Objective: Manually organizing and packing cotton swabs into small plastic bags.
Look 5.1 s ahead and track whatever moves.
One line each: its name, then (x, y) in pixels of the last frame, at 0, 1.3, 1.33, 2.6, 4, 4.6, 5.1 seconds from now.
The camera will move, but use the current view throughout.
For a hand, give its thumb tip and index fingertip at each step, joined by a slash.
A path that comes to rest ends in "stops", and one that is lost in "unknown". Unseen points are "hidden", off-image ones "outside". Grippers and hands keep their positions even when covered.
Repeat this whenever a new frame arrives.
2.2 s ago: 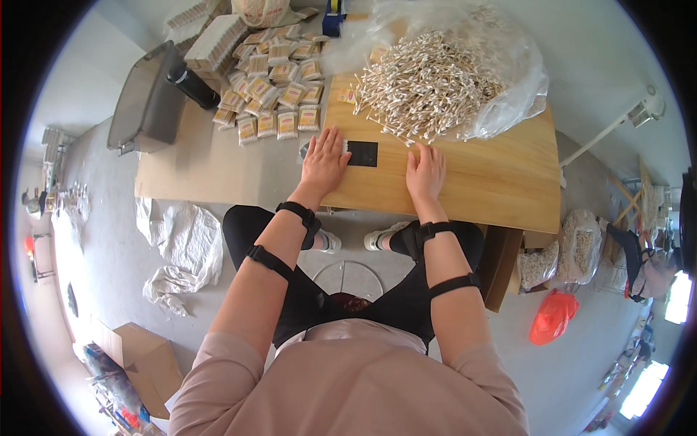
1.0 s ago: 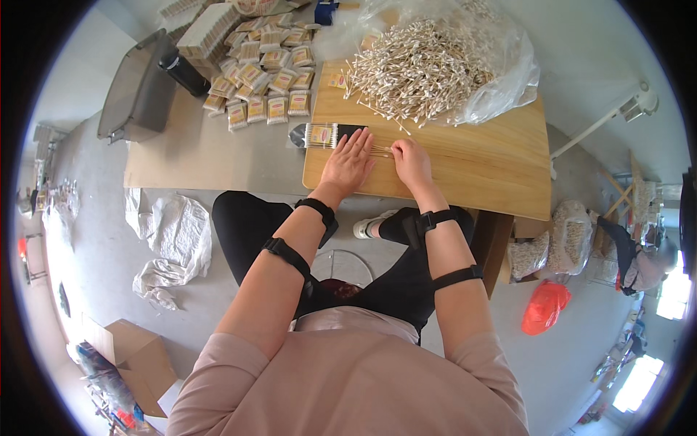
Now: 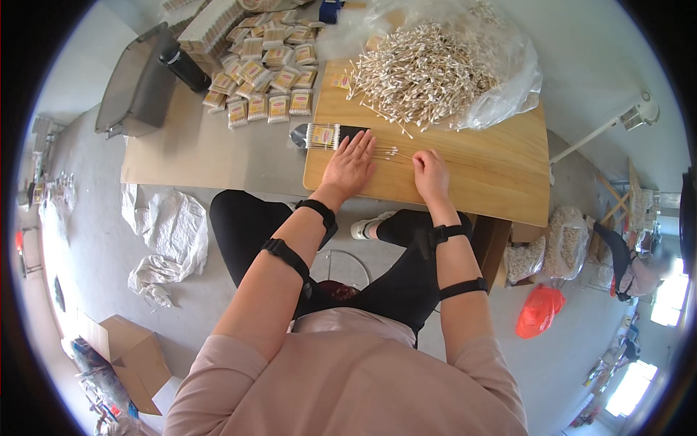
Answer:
right hand: (415, 159)/(416, 159) (375, 168)/(388, 143) (375, 168)/(388, 143) (388, 151)/(391, 151) (382, 134)/(385, 135) (394, 137)/(393, 137) (380, 131)/(383, 129)

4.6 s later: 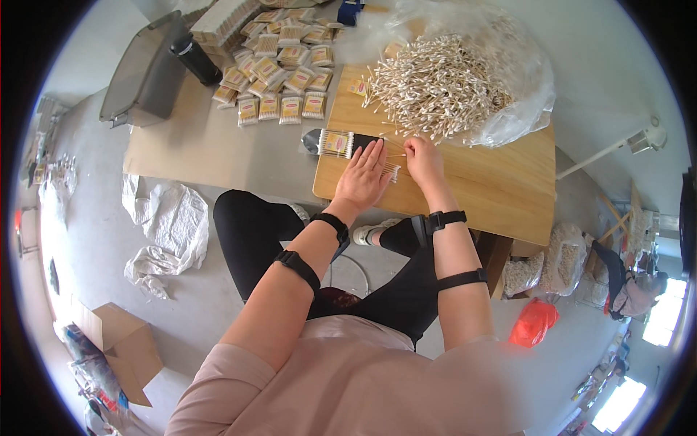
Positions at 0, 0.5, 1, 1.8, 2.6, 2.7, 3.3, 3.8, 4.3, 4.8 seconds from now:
right hand: (407, 148)/(406, 148) (393, 141)/(396, 139) (402, 145)/(402, 139) (392, 135)/(399, 136) (397, 156)/(396, 148) (391, 149)/(389, 143) (406, 166)/(405, 156) (385, 178)/(406, 153) (387, 174)/(399, 150) (386, 173)/(397, 149)

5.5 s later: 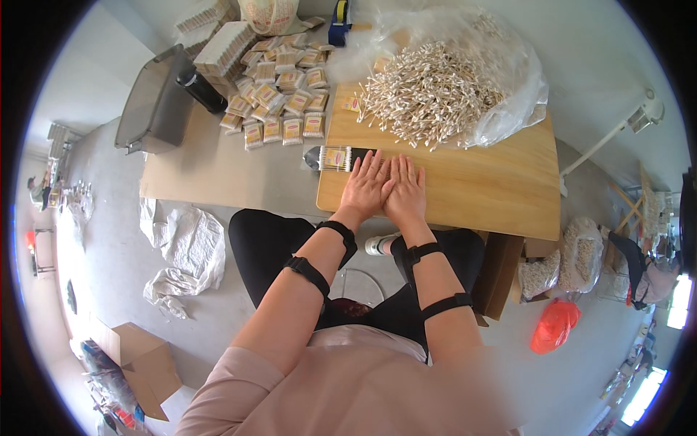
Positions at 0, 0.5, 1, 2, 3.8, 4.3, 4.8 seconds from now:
right hand: (388, 182)/(395, 159) (387, 178)/(394, 156) (389, 179)/(395, 157) (412, 186)/(403, 182) (409, 183)/(403, 170) stops

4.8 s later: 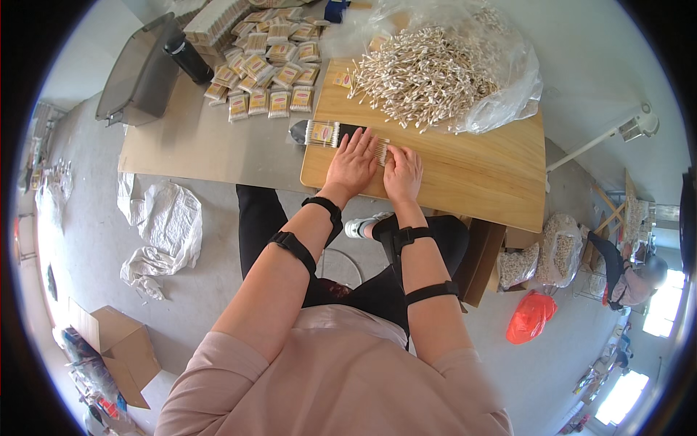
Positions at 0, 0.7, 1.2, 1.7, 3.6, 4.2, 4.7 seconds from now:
right hand: (391, 161)/(390, 146) (386, 153)/(384, 140) (377, 167)/(390, 145) (377, 159)/(383, 140) (394, 164)/(390, 154) (392, 163)/(388, 151) (381, 163)/(388, 140)

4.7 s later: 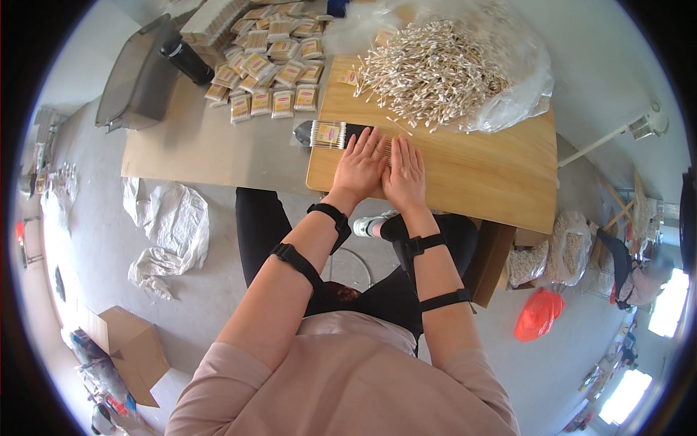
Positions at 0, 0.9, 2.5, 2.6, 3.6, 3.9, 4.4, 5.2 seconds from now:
bunch of cotton swabs: (387, 150) (376, 150) (349, 137) (347, 136) hidden hidden hidden hidden
bunch of cotton swabs: hidden hidden hidden hidden (411, 124) (417, 123) (389, 145) (385, 151)
left hand: (385, 160)/(383, 136) (346, 141)/(341, 116) (305, 112)/(309, 100) (298, 112)/(308, 101) (357, 151)/(355, 131) (380, 157)/(376, 136) unknown
right hand: (390, 164)/(397, 139) (380, 162)/(391, 138) (365, 125)/(367, 111) (362, 123)/(364, 110) (400, 140)/(406, 119) (405, 137)/(412, 118) (396, 164)/(398, 150) (402, 161)/(404, 159)

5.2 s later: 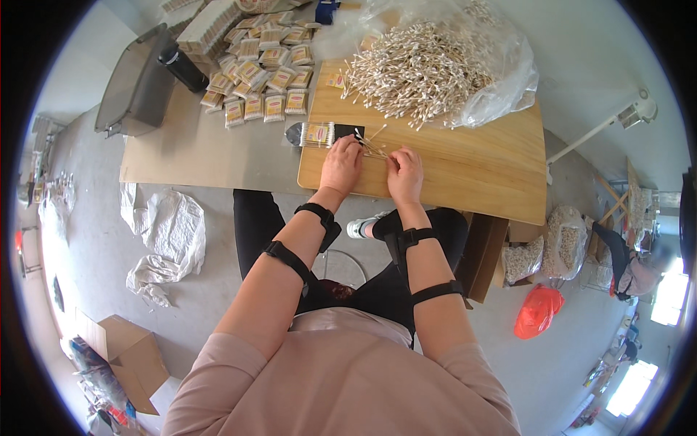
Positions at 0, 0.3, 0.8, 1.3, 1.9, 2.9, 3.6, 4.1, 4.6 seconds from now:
right hand: (390, 159)/(392, 157) (391, 161)/(392, 160) (396, 160)/(396, 157) (390, 161)/(393, 156) (388, 161)/(392, 156) (384, 154)/(386, 150) (388, 155)/(390, 153) (383, 157)/(386, 155) (388, 141)/(390, 133)

